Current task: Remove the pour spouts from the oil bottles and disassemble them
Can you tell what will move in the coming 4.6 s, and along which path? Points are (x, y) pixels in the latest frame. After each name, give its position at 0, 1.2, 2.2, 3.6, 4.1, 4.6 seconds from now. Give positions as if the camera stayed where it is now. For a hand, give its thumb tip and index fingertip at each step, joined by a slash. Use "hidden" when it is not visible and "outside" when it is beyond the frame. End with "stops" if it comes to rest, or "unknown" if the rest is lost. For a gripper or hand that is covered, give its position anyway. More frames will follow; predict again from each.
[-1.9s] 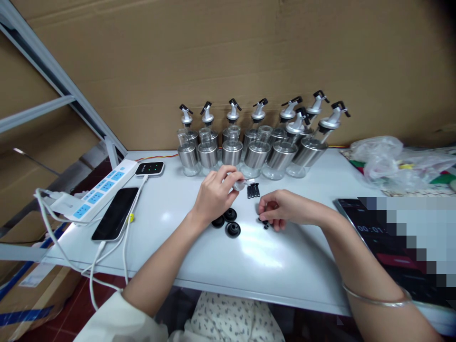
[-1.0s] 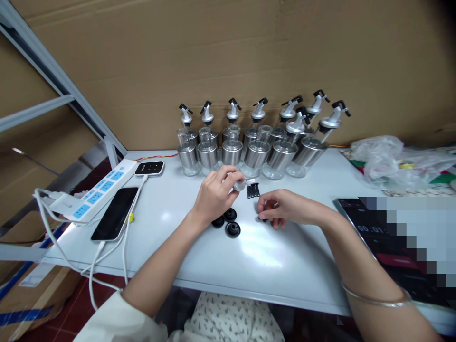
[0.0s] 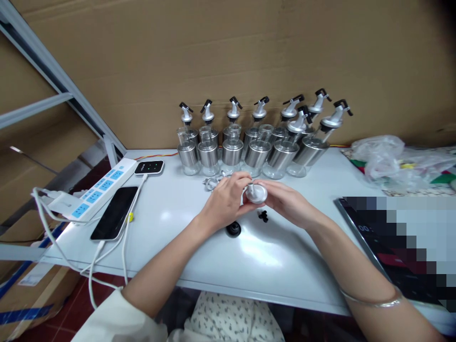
silver pour spout body: (255, 194) (254, 186) (242, 179) (249, 181) (244, 181) (241, 180)
black ribbed round stopper: hidden (263, 187) (248, 181) (258, 182) (252, 183) (253, 183)
left hand: (262, 201)/(254, 185) (254, 187)/(237, 189) (238, 165)/(227, 188) (243, 175)/(231, 190) (240, 168)/(224, 191) (235, 165)/(222, 191)
right hand: (255, 185)/(247, 191) (261, 170)/(268, 200) (247, 182)/(248, 194) (259, 176)/(251, 193) (251, 184)/(247, 188) (249, 189)/(246, 182)

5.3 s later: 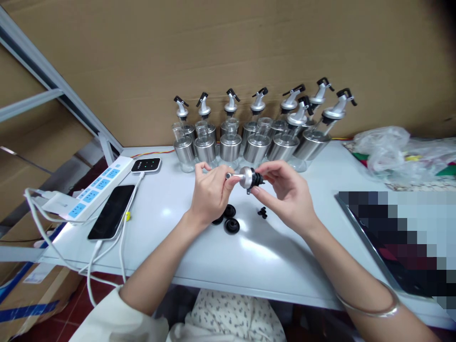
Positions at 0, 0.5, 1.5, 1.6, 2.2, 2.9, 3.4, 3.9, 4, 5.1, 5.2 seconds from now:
black ribbed round stopper: (256, 179) (256, 178) (255, 183) (256, 184) (253, 184) (250, 180) (254, 179) (253, 178) (253, 178) (264, 171) (266, 170)
left hand: (236, 178)/(233, 182) (237, 177)/(233, 182) (232, 171)/(222, 196) (233, 171)/(223, 196) (233, 167)/(218, 195) (235, 172)/(226, 187) (239, 177)/(232, 185) (234, 172)/(226, 184) (233, 171)/(225, 185) (213, 158)/(210, 180) (211, 157)/(211, 174)
right hand: (252, 187)/(257, 176) (260, 178)/(255, 185) (255, 192)/(257, 188) (256, 193)/(257, 190) (256, 187)/(253, 188) (249, 185)/(250, 180) (258, 174)/(251, 186) (258, 175)/(257, 182) (258, 176)/(258, 183) (265, 183)/(271, 181) (267, 182)/(273, 180)

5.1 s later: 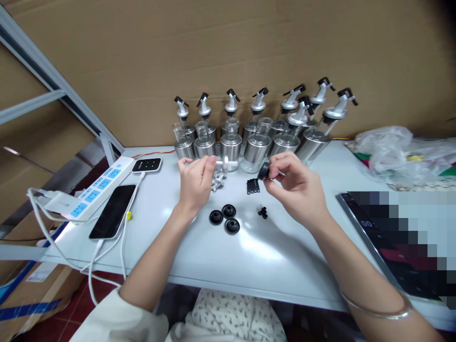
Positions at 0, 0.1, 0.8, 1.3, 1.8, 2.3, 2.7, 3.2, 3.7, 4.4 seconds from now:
black ribbed round stopper: (264, 171) (265, 170) (262, 171) (249, 197) (240, 216) stops
glass oil bottle with steel sleeve: (284, 147) (284, 147) (284, 147) (284, 147) (284, 147) (284, 147) (284, 147) (310, 126) (249, 195) (250, 202)
silver pour spout with black stopper: (299, 115) (299, 115) (299, 115) (299, 115) (299, 115) (299, 115) (299, 115) (336, 86) (269, 138) (266, 149)
black spout lever: (308, 105) (308, 105) (308, 105) (308, 105) (308, 105) (308, 105) (324, 87) (351, 57) (273, 114) hidden
left hand: (213, 158)/(210, 180) (211, 157)/(211, 174) (230, 186)/(229, 185) (228, 186)/(232, 178) (229, 188)/(233, 180) (226, 187)/(231, 177) (229, 187)/(235, 178) (237, 179)/(232, 158) (269, 206)/(251, 175) (273, 214)/(253, 193)
right hand: (265, 183)/(271, 181) (267, 182)/(273, 180) (264, 179)/(269, 176) (253, 199)/(248, 193) (249, 218)/(244, 217) (249, 210)/(242, 213) (310, 93)/(312, 90) (352, 65)/(331, 81) (239, 110)/(266, 134) (251, 122)/(272, 145)

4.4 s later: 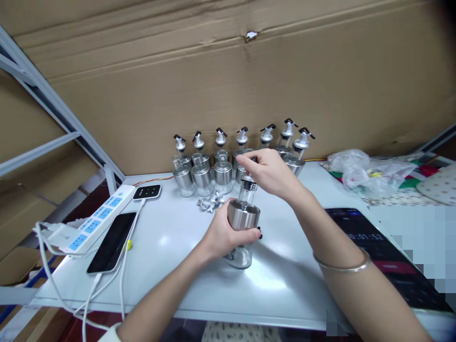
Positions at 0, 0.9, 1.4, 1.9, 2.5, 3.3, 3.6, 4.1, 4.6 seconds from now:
glass oil bottle with steel sleeve: (242, 223) (256, 279) (245, 243) (279, 176) (267, 175) stops
silver pour spout with black stopper: (249, 178) (302, 155) (284, 204) (314, 161) (280, 163) (288, 165) (289, 163) (239, 210) (228, 206)
black spout lever: hidden hidden (270, 183) (326, 138) (282, 154) (297, 152) (284, 164) (263, 185) (242, 206)
left hand: (262, 233)/(245, 214) (243, 303)/(287, 282) (230, 222)/(266, 228) (219, 198)/(236, 192) (191, 188)/(201, 181) (188, 187)/(198, 179) (189, 187)/(198, 180) (242, 219)/(233, 191) (223, 210)/(230, 203)
right hand: (237, 157)/(255, 174) (280, 136)/(295, 151) (253, 201)/(260, 212) (289, 145)/(297, 155) (265, 158)/(271, 159) (283, 154)/(285, 162) (280, 153)/(284, 162) (231, 193)/(237, 199) (229, 211)/(232, 201)

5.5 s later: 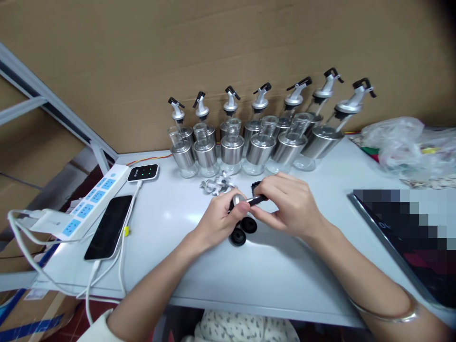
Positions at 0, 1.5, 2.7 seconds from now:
silver pour spout with black stopper: (239, 202) (238, 191) (237, 192)
black spout lever: (256, 199) (282, 184) (265, 189)
left hand: (249, 201)/(244, 212) (248, 200)/(236, 189) (247, 201)/(235, 190)
right hand: (247, 203)/(259, 204) (287, 182)/(279, 183) (272, 184)/(261, 186)

